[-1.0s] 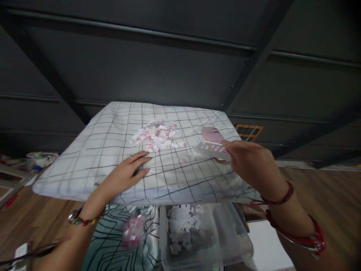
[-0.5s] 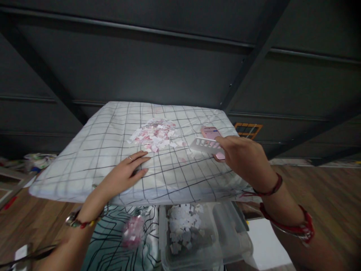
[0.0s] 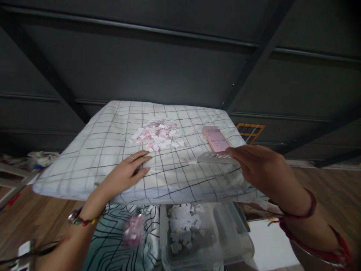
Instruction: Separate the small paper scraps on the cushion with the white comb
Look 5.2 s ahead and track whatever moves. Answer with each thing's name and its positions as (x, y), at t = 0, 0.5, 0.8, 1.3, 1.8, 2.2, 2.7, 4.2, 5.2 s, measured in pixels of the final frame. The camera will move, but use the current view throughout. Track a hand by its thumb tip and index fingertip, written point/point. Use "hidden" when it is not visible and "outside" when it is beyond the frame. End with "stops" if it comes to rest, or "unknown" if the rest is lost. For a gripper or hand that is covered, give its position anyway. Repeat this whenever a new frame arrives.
white plastic comb: (214, 158) (221, 167) (220, 183) (226, 196) (202, 143) (192, 144) (189, 142) (209, 149) (213, 158)
small white paper scrap: hidden hidden hidden hidden hidden hidden hidden (189, 156) (192, 163)
right hand: (239, 155)/(224, 152) (254, 168)/(233, 166) (263, 182)/(239, 183) (271, 196)/(244, 197) (222, 144)/(212, 141) (212, 142)/(201, 142) (209, 139)/(198, 140) (235, 148)/(222, 146) (243, 159)/(225, 156)

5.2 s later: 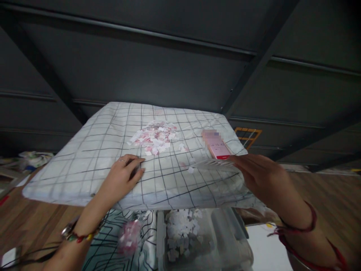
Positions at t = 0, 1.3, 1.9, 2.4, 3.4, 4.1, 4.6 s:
white plastic comb: (213, 163) (218, 166) (222, 170) (221, 174) (215, 168) (215, 173) (213, 170)
right hand: (243, 165)/(225, 162) (252, 170)/(233, 166) (260, 177)/(237, 171) (257, 179)/(236, 174) (251, 172)/(232, 169) (248, 179)/(230, 175) (245, 175)/(226, 172)

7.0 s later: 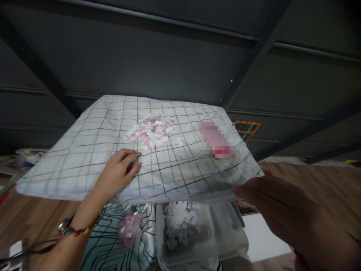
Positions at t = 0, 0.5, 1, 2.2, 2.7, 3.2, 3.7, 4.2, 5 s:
white plastic comb: (217, 195) (205, 143) (203, 140) (203, 150) (210, 156) (209, 156) (213, 156) (218, 169) (220, 179)
small white paper scrap: hidden hidden hidden (184, 152) (186, 159) (187, 161) (192, 160) (194, 174) (192, 181)
right hand: (258, 196)/(236, 198) (227, 142)/(216, 140) (228, 142)/(215, 138) (228, 149)/(215, 148) (240, 157)/(222, 155) (241, 158)/(223, 156) (248, 160)/(228, 157) (256, 168)/(234, 166) (258, 179)/(237, 176)

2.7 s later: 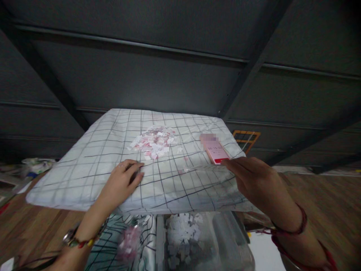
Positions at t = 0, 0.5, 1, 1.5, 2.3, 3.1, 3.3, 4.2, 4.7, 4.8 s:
white plastic comb: (210, 166) (209, 167) (212, 167) (217, 179) (220, 189) (220, 177) (205, 152) (193, 156) (192, 154) (190, 158)
small white paper scrap: (187, 169) (188, 171) (192, 171) (194, 184) (192, 192) hidden hidden hidden hidden hidden
right hand: (237, 167)/(221, 166) (238, 169)/(221, 167) (245, 170)/(226, 167) (252, 179)/(233, 176) (256, 190)/(236, 187) (247, 180)/(230, 176) (225, 156)/(214, 151) (214, 157)/(202, 155) (212, 154)/(202, 153) (211, 158)/(199, 157)

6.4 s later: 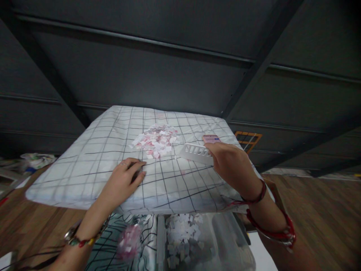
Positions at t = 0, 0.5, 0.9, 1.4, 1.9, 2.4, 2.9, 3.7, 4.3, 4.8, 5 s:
white plastic comb: (193, 153) (189, 157) (186, 159) (187, 153) (186, 160) (182, 161) (187, 154) (184, 158) (180, 179) (185, 178) (185, 174)
right hand: (214, 152)/(205, 149) (210, 154)/(200, 152) (208, 156)/(197, 156) (206, 152)/(195, 152) (209, 156)/(197, 158) (200, 163)/(192, 162) (206, 152)/(197, 150) (194, 145)/(190, 149) (200, 183)/(192, 181) (204, 196)/(190, 190) (202, 187)/(190, 182)

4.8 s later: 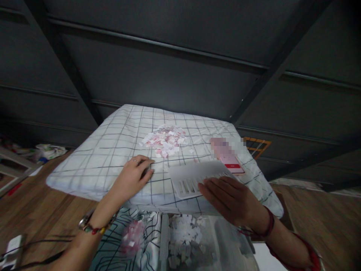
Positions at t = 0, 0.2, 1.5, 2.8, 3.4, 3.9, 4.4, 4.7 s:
white plastic comb: (195, 178) (195, 174) (182, 159) (181, 157) (179, 156) stops
left hand: (152, 170)/(155, 163) (153, 169)/(155, 162) (149, 169)/(162, 161) (147, 169)/(163, 162) stops
right hand: (214, 197)/(199, 190) (211, 188)/(199, 182) (199, 162)/(192, 162) (197, 155)/(189, 157) (197, 152)/(188, 156) stops

